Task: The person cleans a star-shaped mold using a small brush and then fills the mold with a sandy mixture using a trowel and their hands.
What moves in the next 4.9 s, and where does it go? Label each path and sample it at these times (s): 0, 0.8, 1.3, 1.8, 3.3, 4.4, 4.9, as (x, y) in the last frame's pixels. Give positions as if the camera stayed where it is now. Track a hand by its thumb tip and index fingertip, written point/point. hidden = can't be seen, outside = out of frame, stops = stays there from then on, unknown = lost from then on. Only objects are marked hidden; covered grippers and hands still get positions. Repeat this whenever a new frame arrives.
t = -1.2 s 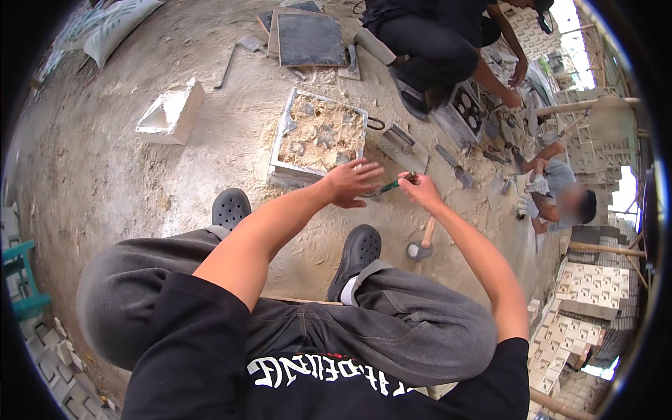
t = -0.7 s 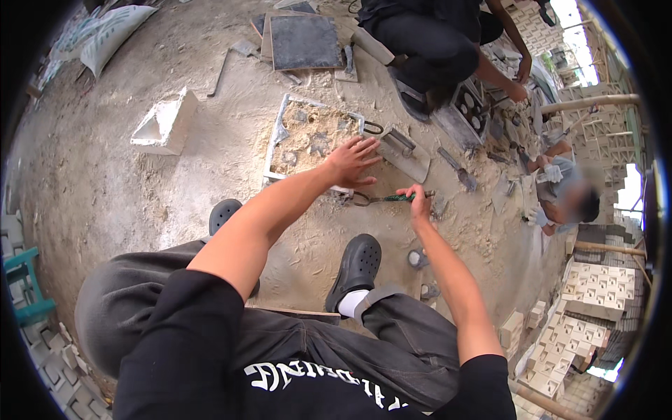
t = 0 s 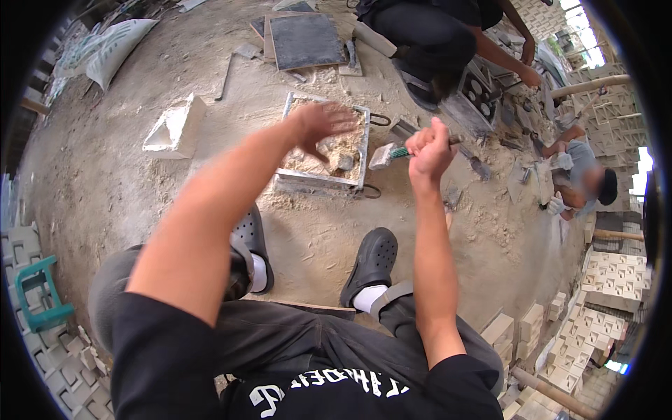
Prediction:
green-handled brush-like tool: (404, 151) (390, 163) (376, 153) (371, 145) (378, 153) (381, 154) (387, 142)
left hand: (328, 161)/(349, 121) (294, 124)/(286, 112) (300, 187)/(318, 146) (286, 131)/(291, 107) (266, 106)/(263, 94) (312, 76)/(281, 72) (278, 65)/(266, 65)
right hand: (432, 118)/(429, 146) (409, 131)/(411, 159) (384, 115)/(389, 142) (381, 107)/(380, 136) (393, 121)/(389, 147) (395, 121)/(394, 146) (400, 105)/(398, 134)

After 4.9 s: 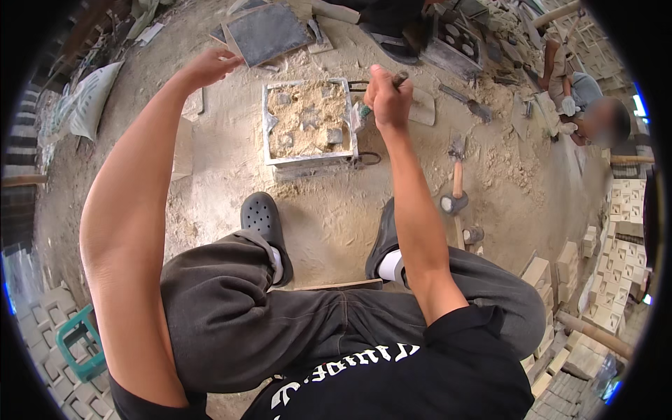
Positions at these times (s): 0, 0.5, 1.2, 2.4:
green-handled brush-like tool: (371, 106) (377, 111) (363, 116) (350, 114)
left hand: (246, 64)/(237, 67) (235, 70)/(223, 83) (224, 92)/(211, 101) (249, 80)/(234, 84)
right hand: (373, 66)/(380, 95) (365, 84)/(367, 110) (355, 85)/(360, 112) (364, 61)/(378, 98)

